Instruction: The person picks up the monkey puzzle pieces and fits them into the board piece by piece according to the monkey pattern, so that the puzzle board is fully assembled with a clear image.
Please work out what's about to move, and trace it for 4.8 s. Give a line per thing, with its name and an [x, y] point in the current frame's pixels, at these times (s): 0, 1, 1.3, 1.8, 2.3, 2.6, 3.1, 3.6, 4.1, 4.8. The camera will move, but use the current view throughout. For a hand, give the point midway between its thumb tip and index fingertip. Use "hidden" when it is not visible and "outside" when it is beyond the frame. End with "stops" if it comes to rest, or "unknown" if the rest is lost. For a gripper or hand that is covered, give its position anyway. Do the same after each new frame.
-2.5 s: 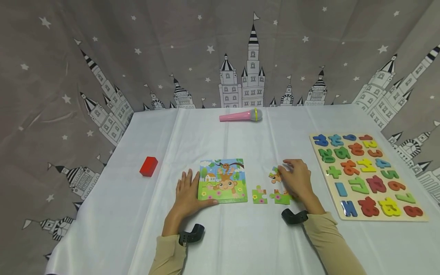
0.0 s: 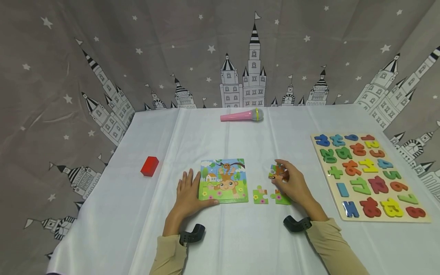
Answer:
jigsaw piece with monkey face: [278, 173] [276, 174] [272, 175] [250, 175] [231, 173] [226, 174] [223, 176] stops
right hand: [265, 171] [265, 172] [262, 172] [238, 174] [221, 171] [216, 171] [213, 175] [213, 175] [213, 175] [225, 175]

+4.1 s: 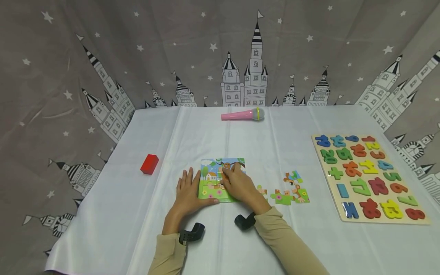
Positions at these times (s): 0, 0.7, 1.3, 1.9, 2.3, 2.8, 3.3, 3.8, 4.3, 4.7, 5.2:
blue-green jigsaw piece with orange tab: [294, 177] [294, 177] [293, 177] [293, 178] [294, 177] [295, 177] [295, 176] [295, 178] [295, 179] [293, 178] [268, 176]
right hand: [214, 174] [225, 174] [274, 172] [287, 172] [285, 175] [285, 176] [286, 173] [279, 176] [280, 178] [277, 178] [255, 175]

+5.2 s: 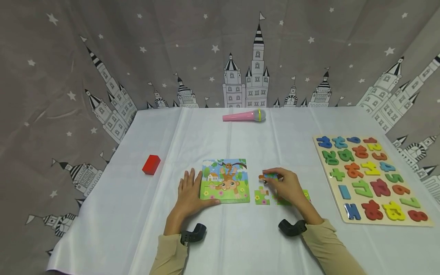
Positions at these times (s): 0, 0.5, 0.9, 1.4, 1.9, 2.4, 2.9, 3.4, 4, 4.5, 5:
blue-green jigsaw piece with orange tab: [269, 177] [242, 174] [238, 174] [238, 176] stops
right hand: [256, 176] [231, 173] [230, 172] [229, 175] [229, 175] [228, 178] [231, 177] [242, 188] [252, 195] stops

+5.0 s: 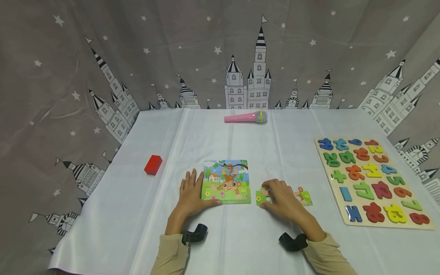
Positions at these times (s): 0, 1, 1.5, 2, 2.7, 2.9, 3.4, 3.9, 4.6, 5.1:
green corner jigsaw piece with flowers: [263, 196] [262, 197] [262, 198] [262, 197] [246, 194] [239, 189] [225, 181] [214, 181] [210, 190] [209, 191]
right hand: [253, 195] [249, 196] [249, 197] [249, 197] [236, 190] [230, 185] [216, 177] [205, 175] [203, 182] [203, 186]

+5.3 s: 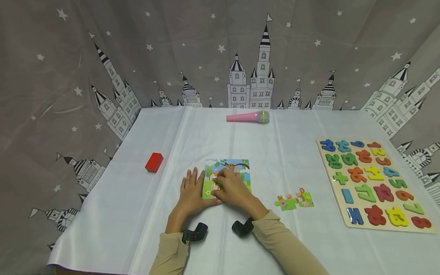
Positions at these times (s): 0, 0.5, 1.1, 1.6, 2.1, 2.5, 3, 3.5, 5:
green edge jigsaw piece with pink flower: [287, 202] [287, 202] [287, 202] [287, 202] [287, 202] [287, 202] [287, 202] [287, 202] [277, 201]
right hand: [204, 186] [204, 187] [204, 188] [207, 186] [227, 188] [257, 192] [277, 197] [279, 199] [265, 197]

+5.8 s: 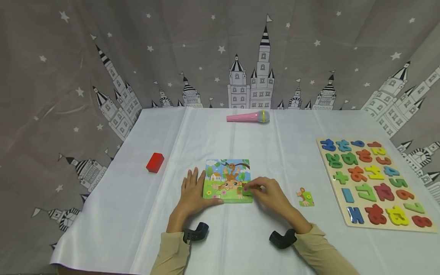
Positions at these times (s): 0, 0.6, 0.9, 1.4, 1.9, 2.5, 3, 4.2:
green edge jigsaw piece with pink flower: [247, 189] [227, 189] [226, 189] [226, 191] stops
right hand: [239, 188] [220, 185] [219, 186] [218, 191] [217, 192] [217, 193] [216, 196] [214, 204]

